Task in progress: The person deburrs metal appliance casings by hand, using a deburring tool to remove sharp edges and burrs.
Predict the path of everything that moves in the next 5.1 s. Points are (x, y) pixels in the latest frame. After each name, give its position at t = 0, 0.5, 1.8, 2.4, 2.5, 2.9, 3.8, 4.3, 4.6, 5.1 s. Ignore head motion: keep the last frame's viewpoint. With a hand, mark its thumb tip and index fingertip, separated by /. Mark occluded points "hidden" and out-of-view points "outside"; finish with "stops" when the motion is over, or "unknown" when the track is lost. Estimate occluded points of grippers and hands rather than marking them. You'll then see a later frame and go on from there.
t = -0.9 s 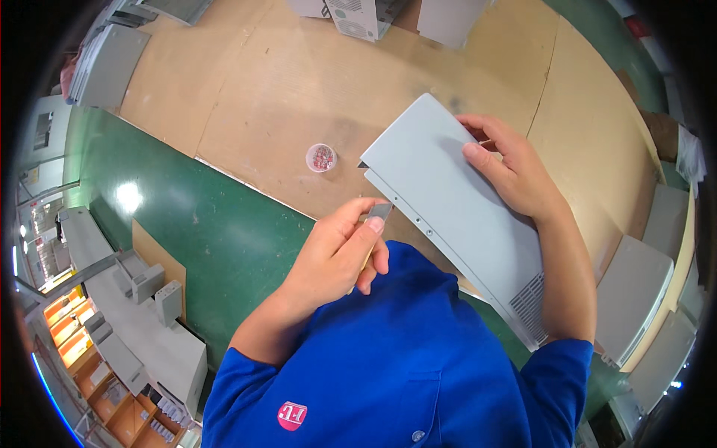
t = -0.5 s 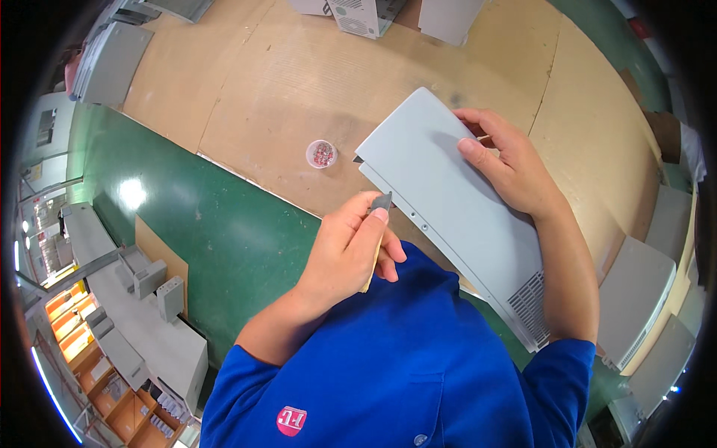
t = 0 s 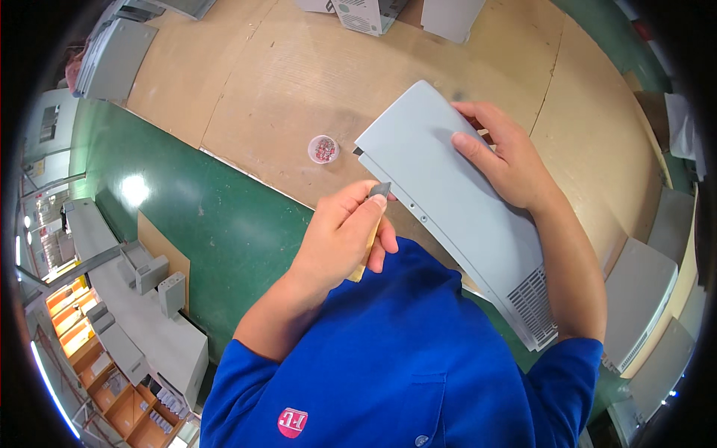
gray vented metal casing: (459, 202) (461, 203) (460, 195) (448, 192) (448, 190) (464, 190) (468, 198) (468, 198) (486, 170) (557, 120)
deburring blade with yellow handle: (370, 227) (385, 191) hidden (326, 174) (331, 182) (404, 199) hidden hidden hidden hidden
left hand: (377, 195)/(396, 200) (381, 185)/(394, 207) (390, 191)/(389, 169) (346, 173)/(338, 164) (353, 185)/(346, 172) (398, 186)/(401, 184) (335, 157)/(335, 155) (326, 154)/(326, 152) (318, 146)/(315, 145) (369, 180)/(368, 146)
right hand: (458, 138)/(455, 112) (459, 138)/(455, 113) (467, 250)/(495, 200) (466, 257)/(504, 214) (464, 256)/(498, 211) (459, 245)/(477, 203) (504, 284)/(491, 300) (535, 267)/(536, 234) (596, 255)/(602, 218) unknown

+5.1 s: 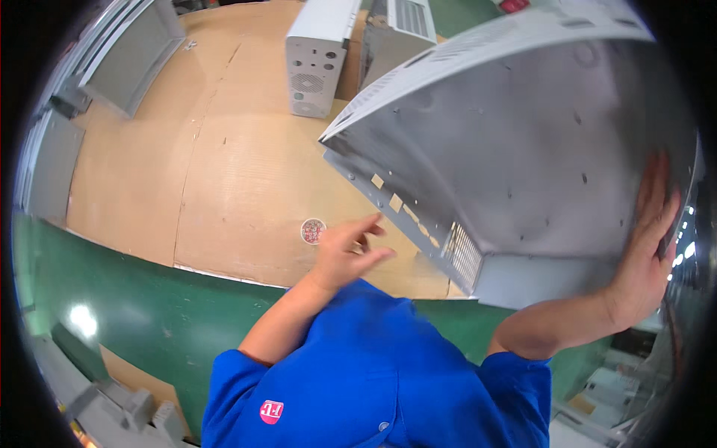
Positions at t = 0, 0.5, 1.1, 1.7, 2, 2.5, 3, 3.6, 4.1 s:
gray vented metal casing: (515, 162) (556, 161) (469, 138) (64, 236) (117, 136) (207, 15) (232, 25) (218, 31) (201, 56)
deburring blade with yellow handle: hidden hidden (347, 239) (201, 299) (159, 316) (170, 289) (173, 278) (168, 275) (230, 261)
left hand: (389, 248)/(378, 221) (457, 248)/(469, 208) (362, 223)/(353, 204) (165, 340)/(169, 332) (155, 297)/(153, 288) (170, 276)/(176, 274) (178, 265)/(184, 266) (175, 261)/(180, 262) (240, 257)/(238, 258)
right hand: (676, 231)/(656, 166) (620, 238)/(604, 199) (642, 185)/(626, 127) (47, 237)/(42, 231) (112, 105)/(103, 110) outside outside/(242, 1) (231, 1)/(233, 6) (262, 126)/(270, 114)

